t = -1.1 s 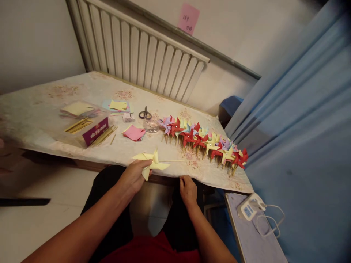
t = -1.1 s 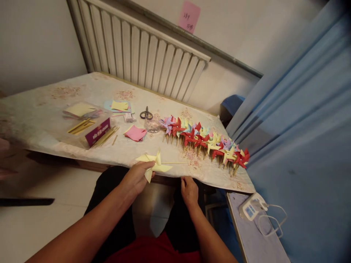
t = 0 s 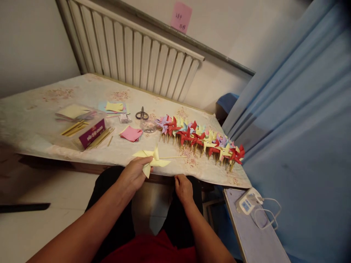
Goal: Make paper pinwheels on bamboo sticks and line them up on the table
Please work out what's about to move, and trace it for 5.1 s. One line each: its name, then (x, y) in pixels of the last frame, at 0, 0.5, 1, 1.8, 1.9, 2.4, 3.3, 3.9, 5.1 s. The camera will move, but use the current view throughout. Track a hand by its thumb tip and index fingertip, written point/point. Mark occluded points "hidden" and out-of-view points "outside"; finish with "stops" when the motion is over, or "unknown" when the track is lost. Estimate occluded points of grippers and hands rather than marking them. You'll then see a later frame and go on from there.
yellow paper pinwheel on bamboo stick: (154, 159) (157, 160) (158, 159) (165, 150) (164, 149) (163, 150) (162, 156) (165, 165) (163, 166)
left hand: (155, 159)/(152, 156) (157, 158)/(154, 156) (159, 157)/(155, 156) (165, 151)/(163, 148) (165, 150)/(163, 147) (164, 149)/(162, 149) (164, 155)/(160, 157) (167, 165)/(165, 162) (162, 166)/(163, 165)
right hand: (177, 179)/(174, 179) (178, 179)/(174, 180) (178, 180)/(174, 181) (179, 179)/(176, 180) (180, 179)/(176, 180) (181, 179)/(178, 180) (201, 162)/(195, 159) (179, 173)/(174, 173) (168, 172)/(165, 176)

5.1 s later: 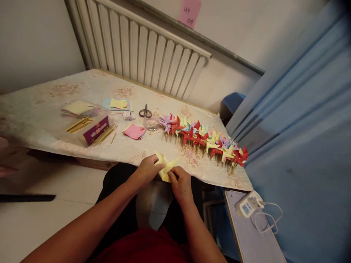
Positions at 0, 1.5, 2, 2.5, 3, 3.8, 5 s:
yellow paper pinwheel on bamboo stick: (166, 166) (179, 158) (179, 158) (176, 158) (175, 157) (184, 154) (177, 148)
left hand: (165, 166)/(165, 165) (167, 157)/(168, 150) (168, 157)/(174, 152) (164, 158)/(173, 152) (164, 157)/(172, 149) (176, 175)/(174, 172) (173, 165)/(170, 169)
right hand: (170, 172)/(166, 176) (182, 167)/(180, 170) (182, 168)/(181, 172) (178, 167)/(178, 172) (178, 167)/(177, 172) (182, 162)/(182, 164) (194, 164)/(195, 159)

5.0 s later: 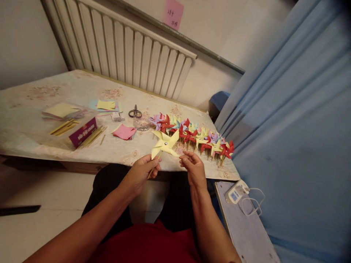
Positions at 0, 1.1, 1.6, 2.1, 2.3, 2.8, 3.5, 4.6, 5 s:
yellow paper pinwheel on bamboo stick: (165, 143) (172, 153) (172, 152) (171, 150) (167, 147) (168, 148) (170, 152) (162, 149) (163, 151)
left hand: (162, 159)/(160, 164) (164, 167)/(161, 173) (164, 166)/(160, 173) (164, 166)/(161, 173) (162, 164)/(161, 168) (165, 167)/(163, 171) (168, 172)/(165, 178) (164, 169)/(162, 172) (164, 170)/(162, 173)
right hand: (182, 157)/(184, 153) (178, 157)/(178, 153) (177, 156)/(179, 157) (180, 156)/(179, 150) (184, 159)/(187, 148) (168, 163)/(172, 156) (170, 160)/(170, 161) (165, 168)/(170, 163) (170, 166)/(169, 166)

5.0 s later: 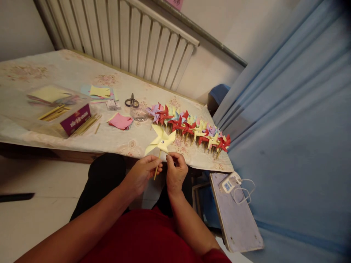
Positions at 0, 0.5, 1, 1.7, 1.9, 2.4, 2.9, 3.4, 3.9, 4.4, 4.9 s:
yellow paper pinwheel on bamboo stick: (162, 141) (163, 139) (153, 133) (155, 127) (156, 128) (159, 128) (156, 129) (157, 128) (157, 129) stops
left hand: (163, 160)/(161, 163) (165, 158)/(161, 161) (158, 152)/(154, 158) (155, 149)/(154, 149) (148, 142)/(148, 144) (143, 128)/(148, 133) (149, 126)/(149, 128) (151, 129)/(150, 132) (153, 132)/(152, 134) (156, 134)/(155, 134) (155, 140)/(153, 142)
right hand: (169, 156)/(168, 156) (171, 152)/(173, 148) (155, 161)/(151, 163) (150, 155)/(147, 158) (152, 155)/(149, 156) (157, 156)/(154, 157) (157, 158)/(155, 158) stops

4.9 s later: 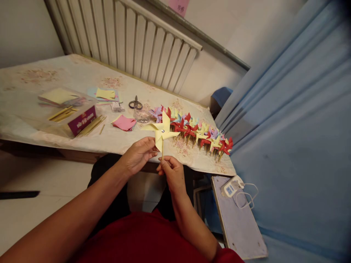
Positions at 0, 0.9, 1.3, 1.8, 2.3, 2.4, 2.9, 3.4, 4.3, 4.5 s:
yellow paper pinwheel on bamboo stick: (162, 131) (163, 131) (163, 132) (162, 135) (162, 135) (161, 133) (154, 134) (155, 125) (153, 116) (153, 116)
left hand: (158, 142)/(156, 143) (165, 148)/(158, 152) (166, 149)/(159, 153) (165, 151)/(159, 155) (165, 151)/(159, 156) (164, 150)/(158, 155) (157, 149)/(154, 153) (159, 137)/(155, 141) (154, 125)/(152, 128) (154, 125)/(153, 128)
right hand: (161, 159)/(159, 160) (159, 159)/(157, 160) (159, 159)/(157, 160) (158, 161)/(156, 163) (158, 163)/(156, 164) (158, 164)/(156, 164) (164, 163)/(162, 164) (173, 158)/(170, 158) (166, 136)/(165, 135) (163, 125)/(168, 122)

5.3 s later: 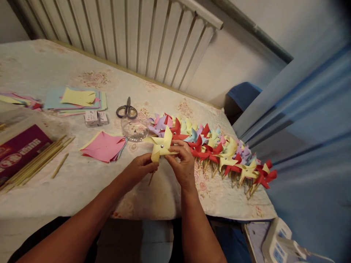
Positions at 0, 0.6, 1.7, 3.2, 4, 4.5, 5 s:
yellow paper pinwheel on bamboo stick: (162, 146) (162, 147) (146, 136) (147, 134) (142, 136) (142, 136) (146, 134)
left hand: (161, 164)/(158, 165) (161, 165)/(158, 168) (151, 153)/(149, 158) (139, 146)/(142, 145) (140, 147)/(142, 148) (141, 146)/(141, 148) (149, 156)/(147, 153)
right hand: (166, 154)/(168, 151) (165, 154)/(165, 154) (165, 153)/(165, 154) (150, 163)/(150, 161) (148, 164)/(147, 162) (147, 165)/(147, 162) (149, 162)/(150, 160)

